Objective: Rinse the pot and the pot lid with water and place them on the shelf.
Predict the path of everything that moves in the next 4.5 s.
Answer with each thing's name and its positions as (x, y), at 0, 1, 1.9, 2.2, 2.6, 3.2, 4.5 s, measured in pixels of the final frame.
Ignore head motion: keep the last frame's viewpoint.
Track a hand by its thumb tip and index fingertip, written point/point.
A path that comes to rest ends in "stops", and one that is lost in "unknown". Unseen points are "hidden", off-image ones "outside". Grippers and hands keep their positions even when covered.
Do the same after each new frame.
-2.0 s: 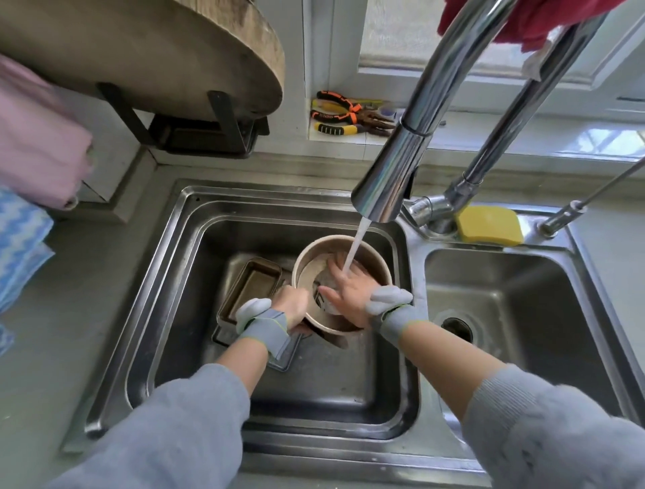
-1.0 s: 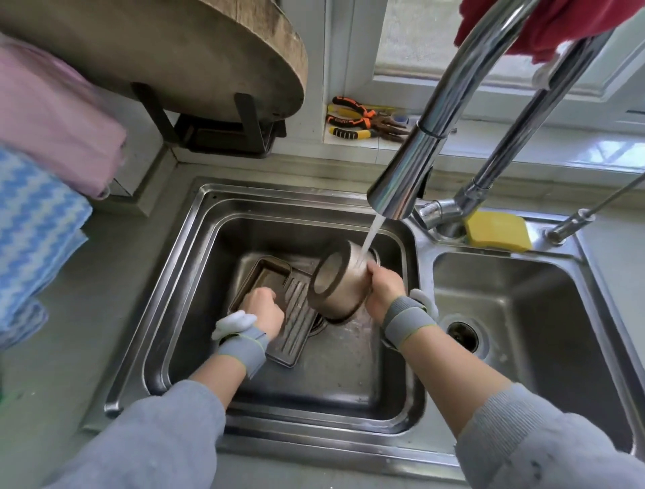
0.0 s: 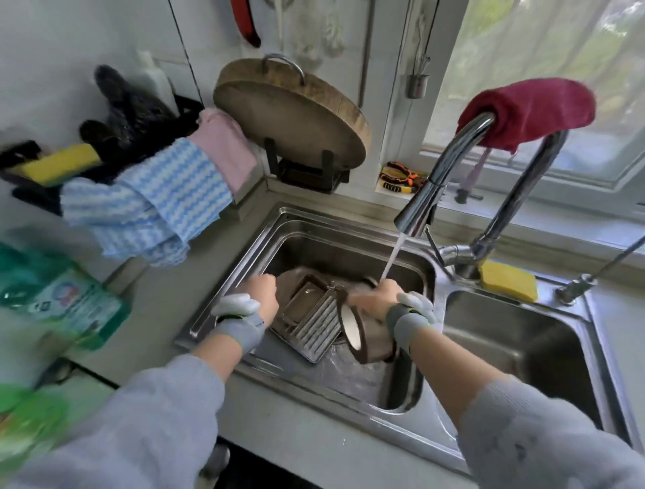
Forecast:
round bronze pot with open bottom: (367, 327) (370, 348) outside hidden hidden hidden outside
flat round bronze pot lid: (279, 294) (257, 309) outside outside outside outside outside
left hand: (267, 290)/(266, 290) (244, 287)/(237, 288) outside outside unknown
right hand: (342, 293)/(364, 301) (348, 301)/(372, 311) outside unknown

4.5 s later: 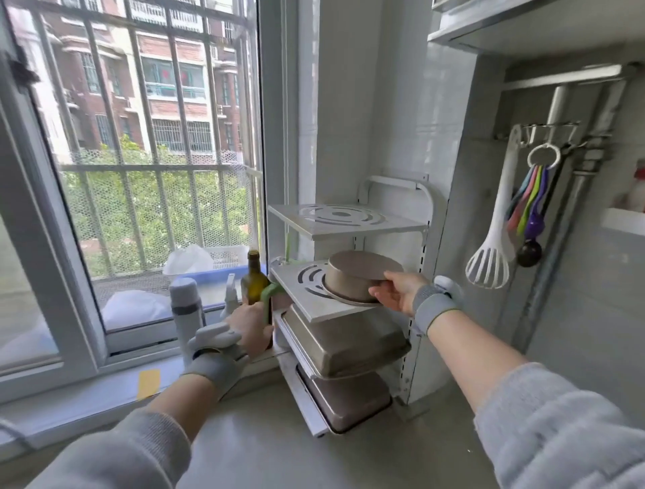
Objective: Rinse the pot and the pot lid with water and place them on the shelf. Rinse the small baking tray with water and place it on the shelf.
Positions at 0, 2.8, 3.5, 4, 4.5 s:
left hand: (273, 321)/(266, 315) outside outside outside outside
right hand: (383, 275)/(379, 284) outside outside outside outside

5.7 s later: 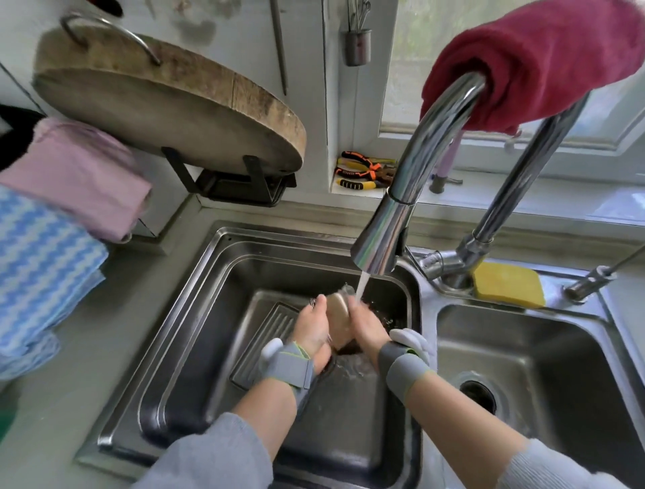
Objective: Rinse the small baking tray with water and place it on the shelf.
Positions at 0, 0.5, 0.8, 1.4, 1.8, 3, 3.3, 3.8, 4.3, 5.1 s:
small rectangular bronze baking tray: (341, 321) (330, 312) (335, 314) (321, 339) (345, 325) (344, 348) (349, 321) (351, 330) (345, 318) (327, 328)
left hand: (322, 297)/(339, 304) (301, 299)/(319, 311) (309, 297)/(321, 306) (277, 330)/(298, 347) (352, 316)/(335, 308) (323, 308)/(326, 324) (322, 314)/(341, 338) (326, 304)/(336, 328) (321, 319)/(332, 324) (305, 312)/(315, 319)
right hand: (347, 296)/(342, 303) (341, 295)/(349, 309) (355, 290)/(357, 311) (354, 304)/(347, 308) (358, 320)/(348, 317) (348, 304)/(346, 332) (372, 289)/(366, 308) (369, 303)/(359, 316) (332, 333)/(332, 351) (354, 343)/(353, 342)

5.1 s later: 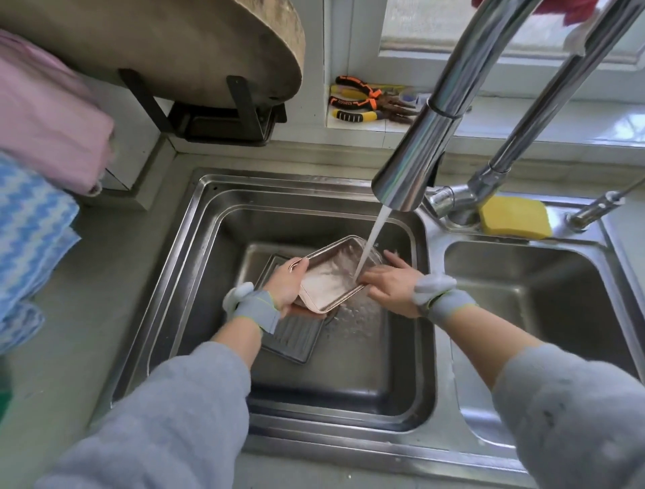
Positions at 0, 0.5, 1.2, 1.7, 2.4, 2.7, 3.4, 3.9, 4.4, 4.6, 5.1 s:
small rectangular bronze baking tray: (334, 274) (318, 264) (318, 281) (360, 289) (344, 259) (354, 279) (337, 303) (360, 362) (587, 407) outside hidden
left hand: (310, 260)/(321, 267) (303, 250)/(310, 265) (295, 271)/(293, 282) (331, 268)/(330, 274) (336, 244)/(333, 240) (335, 266)/(335, 260) (285, 286)/(284, 294) (254, 336)/(255, 350) (458, 328)/(466, 372) outside outside
right hand: (363, 287)/(360, 286) (340, 293)/(324, 283) (330, 286)/(335, 295) (341, 283)/(338, 280) (336, 280)/(335, 284) (354, 264)/(345, 262) (363, 252)/(367, 282) (391, 289)/(388, 310) outside/(613, 363) outside unknown

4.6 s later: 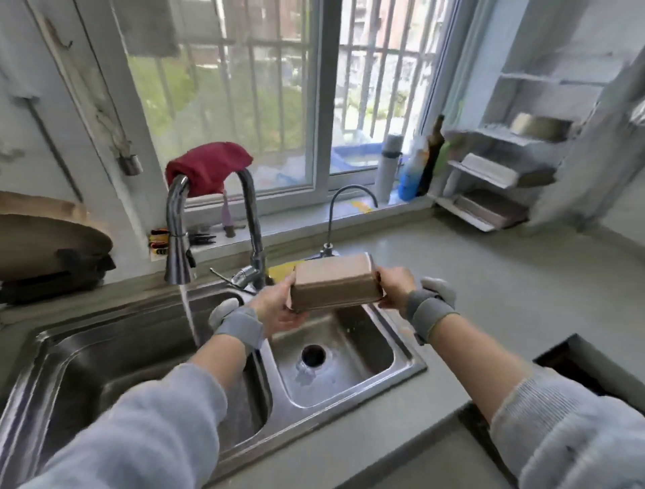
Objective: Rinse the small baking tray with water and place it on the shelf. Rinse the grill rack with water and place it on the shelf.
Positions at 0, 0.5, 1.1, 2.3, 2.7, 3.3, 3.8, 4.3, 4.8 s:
small rectangular bronze baking tray: (336, 282) (496, 167) (524, 108) (512, 115) hidden hidden hidden hidden hidden
slotted metal grill rack: (149, 417) (149, 417) (149, 417) (149, 417) (149, 417) (149, 417) (159, 416) (158, 409) (176, 385)
left hand: (300, 271)/(303, 291) (460, 156)/(449, 170) (467, 135)/(468, 144) (378, 200)/(372, 211) (280, 345)/(278, 359) (136, 443)/(117, 442) (152, 466)/(136, 476) (141, 466)/(135, 465) (159, 376)/(150, 376)
right hand: (373, 268)/(372, 280) (518, 178)/(520, 190) (505, 138)/(503, 135) (403, 208)/(409, 214) (297, 310)/(304, 307) (209, 405)/(210, 399) (175, 454)/(175, 449) (178, 437)/(180, 441) (184, 373)/(197, 367)

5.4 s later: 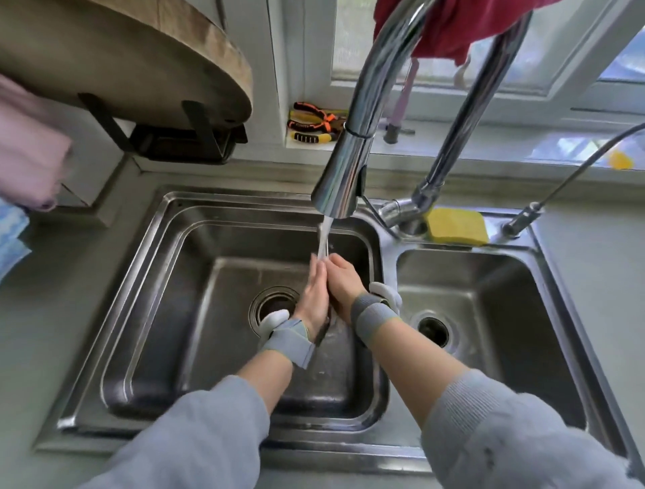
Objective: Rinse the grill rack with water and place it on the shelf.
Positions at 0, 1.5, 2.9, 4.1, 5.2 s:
slotted metal grill rack: (326, 287) (312, 305) (319, 296) (322, 268) (289, 267)
left hand: (323, 262)/(323, 259) (308, 249)/(290, 264) (314, 290)/(316, 272) (312, 245)/(339, 254) (298, 254)/(298, 260)
right hand: (318, 261)/(319, 269) (318, 275)/(337, 284) (311, 238)/(321, 248) (321, 229)/(305, 249) (298, 273)/(291, 259)

